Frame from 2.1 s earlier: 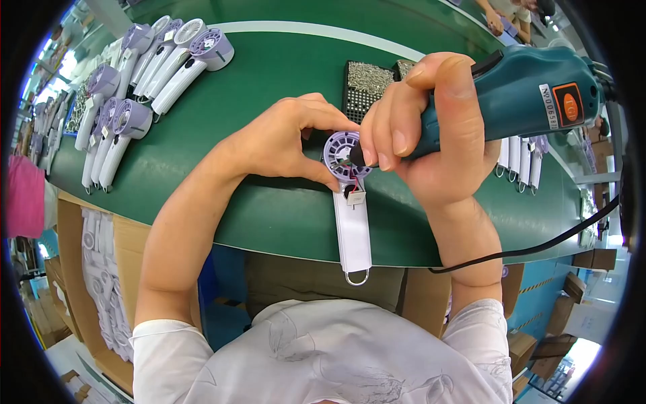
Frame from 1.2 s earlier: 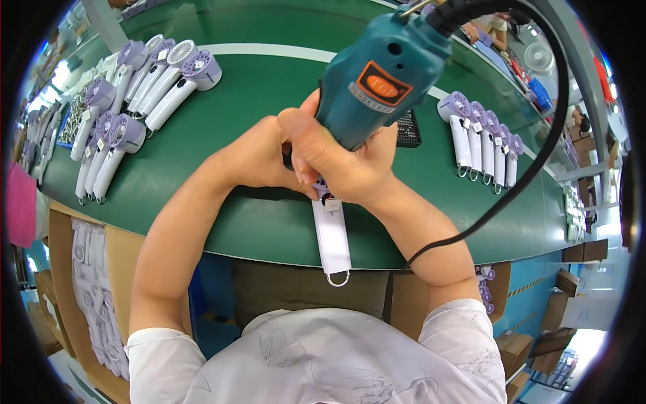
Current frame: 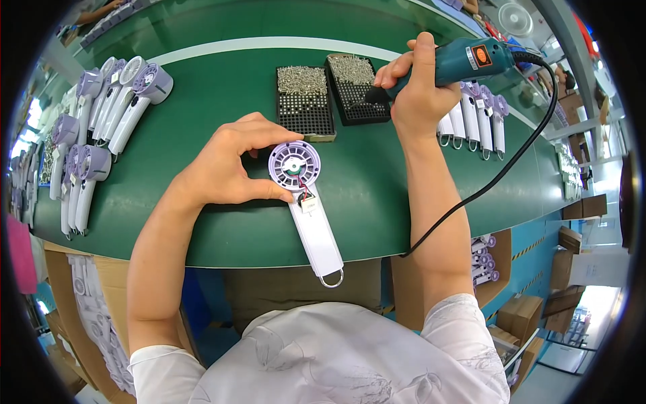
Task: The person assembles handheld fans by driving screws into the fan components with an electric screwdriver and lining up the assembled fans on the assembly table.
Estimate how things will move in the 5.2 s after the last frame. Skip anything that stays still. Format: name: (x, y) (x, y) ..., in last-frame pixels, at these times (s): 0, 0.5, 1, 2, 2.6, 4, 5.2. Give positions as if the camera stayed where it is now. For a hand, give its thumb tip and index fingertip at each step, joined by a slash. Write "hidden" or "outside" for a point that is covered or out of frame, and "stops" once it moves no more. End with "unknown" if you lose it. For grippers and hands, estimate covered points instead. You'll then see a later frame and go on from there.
teal electric screwdriver: (444, 69) (439, 65) (411, 41) (440, 90) (352, 56) (394, 40) (448, 76)
left hand: (287, 202)/(300, 137) (286, 202)/(298, 138) (287, 202)/(299, 137) (304, 205)/(305, 149) (302, 204)/(296, 151) (301, 208)/(299, 153) (290, 200)/(291, 147)
right hand: (425, 37)/(407, 47) (416, 35)/(402, 48) (373, 25)/(371, 46) (398, 47)/(378, 59) (260, 84)/(281, 88) (358, 16)/(348, 31) (441, 38)/(379, 36)

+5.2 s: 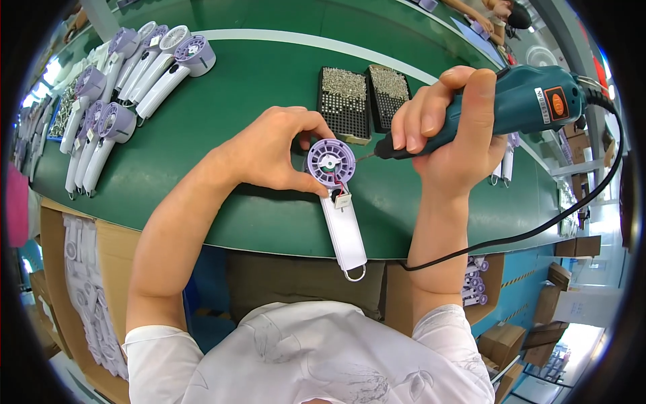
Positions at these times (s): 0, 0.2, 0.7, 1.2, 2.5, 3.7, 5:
teal electric screwdriver: (490, 109) (486, 110) (452, 103) (431, 113) (375, 205) (552, 158) (364, 120)
white and purple handheld fan: (340, 204) (339, 205) (338, 204) (338, 207) (381, 183) (517, 162) (517, 162)
white and purple handheld fan: (173, 77) (173, 77) (173, 77) (173, 77) (173, 77) (173, 77) (263, 88)
left hand: (321, 193)/(329, 143) (320, 193)/(330, 143) (320, 192)/(327, 145) (328, 191)/(332, 147) (331, 173)/(322, 138) (229, 102)/(210, 102) (279, 119)/(296, 100)
right hand: (489, 79)/(443, 66) (474, 78)/(431, 69) (400, 87)/(383, 93) (393, 108)/(396, 120) (387, 228)/(401, 211) (542, 155)/(545, 159) (319, 155)/(317, 140)

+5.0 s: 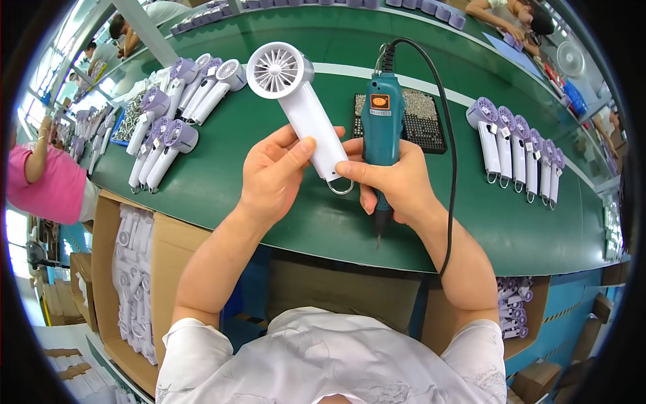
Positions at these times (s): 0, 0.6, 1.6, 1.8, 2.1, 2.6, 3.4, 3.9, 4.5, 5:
teal electric screwdriver: (382, 136) (389, 119) (425, 73) (423, 73) (421, 72) (407, 67) (405, 91) (396, 96) (396, 125) (395, 120)
white and purple handheld fan: (306, 113) (311, 106) (334, 118) (334, 119) (336, 118) (332, 117) (338, 115) (340, 116) (355, 115) (351, 112)
left hand: (308, 137)/(326, 122) (324, 124)/(326, 131) (339, 128)/(336, 137) (339, 128)/(336, 138) (340, 129)/(336, 138) (340, 127)/(335, 136) (341, 126)/(337, 135) (343, 128)/(339, 137) (355, 135)/(344, 141) (353, 131)/(340, 140)
right hand: (341, 166)/(344, 155) (357, 131)/(361, 131) (399, 52)/(391, 60) (397, 54)/(389, 62) (391, 55)/(387, 67) (365, 62)/(368, 70) (379, 73)/(366, 78) (364, 81)/(356, 86) (354, 125)/(364, 123) (351, 122)/(357, 116)

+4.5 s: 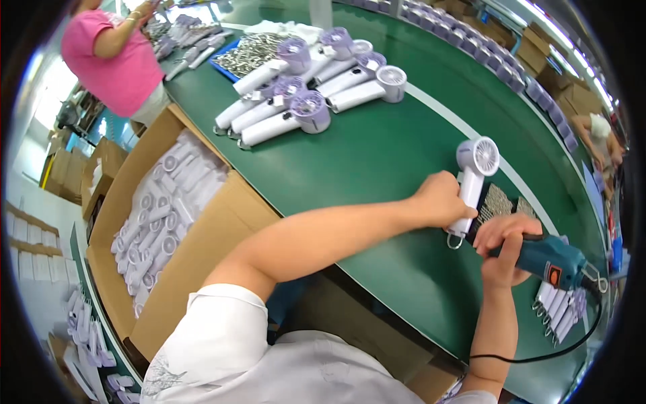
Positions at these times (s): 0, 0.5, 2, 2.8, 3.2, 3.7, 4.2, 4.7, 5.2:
teal electric screwdriver: (535, 255) (531, 244) (483, 243) (586, 245) (564, 213) (559, 212) (554, 203) (576, 247) (568, 251)
white and purple handheld fan: (470, 189) (469, 186) (429, 276) (439, 287) (448, 288) stops
left hand: (470, 213)/(456, 212) (471, 210)/(454, 208) (429, 248)/(464, 216) (439, 267)/(462, 237) (447, 271)/(471, 242) stops
right hand: (512, 235)/(511, 232) (504, 225)/(505, 219) (468, 242)/(463, 252) (586, 218)/(571, 217) (556, 187)/(544, 181) (553, 180)/(541, 183) (532, 179)/(523, 184) (596, 234)/(575, 215) (572, 236)/(544, 218)

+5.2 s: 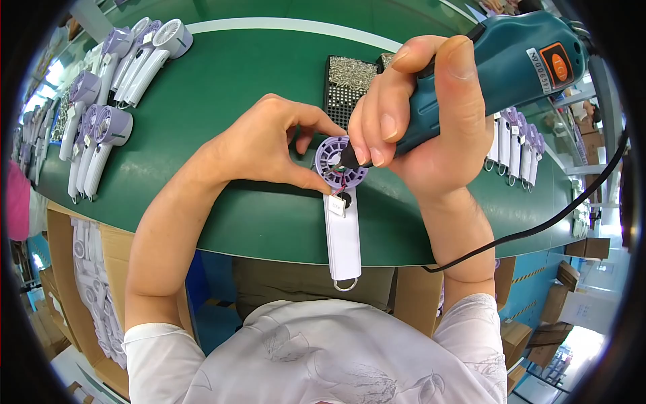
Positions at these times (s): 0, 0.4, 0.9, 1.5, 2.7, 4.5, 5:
teal electric screwdriver: (479, 86) (475, 91) (472, 84) (466, 84) (473, 126) (519, 114) (531, 129)
left hand: (326, 191)/(335, 143) (331, 192)/(340, 143) (325, 190)/(337, 142) (327, 190)/(338, 142) (337, 190)/(349, 141) (330, 164)/(332, 149) (328, 160)/(334, 148)
right hand: (474, 59)/(390, 52) (470, 78)/(401, 66) (486, 61)/(412, 51) (470, 48)/(412, 57) (495, 110)/(429, 101) (535, 94)/(468, 73) (556, 112)/(491, 79)

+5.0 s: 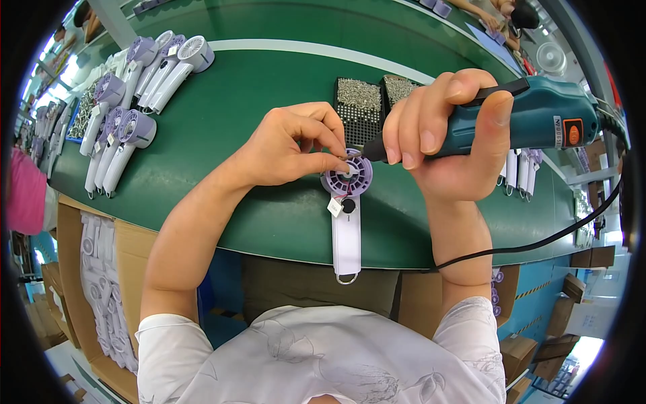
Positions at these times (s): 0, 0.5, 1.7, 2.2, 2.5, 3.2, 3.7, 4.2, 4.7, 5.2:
teal electric screwdriver: (495, 123) (492, 124) (463, 103) (455, 99) (445, 93) (401, 120) (372, 106) (514, 125) (501, 114) (496, 111)
left hand: (337, 168)/(342, 157) (340, 170)/(346, 154) (326, 191)/(352, 148) (327, 192)/(352, 147) (327, 190)/(351, 147) (336, 189)/(350, 161) (318, 181)/(331, 118) (331, 189)/(359, 147) (335, 197)/(361, 148) (332, 197)/(358, 148)
right hand: (519, 108)/(457, 89) (517, 111)/(453, 92) (438, 77)/(388, 79) (442, 70)/(392, 72) (421, 76)/(388, 79) (350, 119)/(354, 121) (303, 136)/(311, 132) (501, 93)/(489, 91) (486, 87)/(475, 88) (482, 84)/(470, 88)

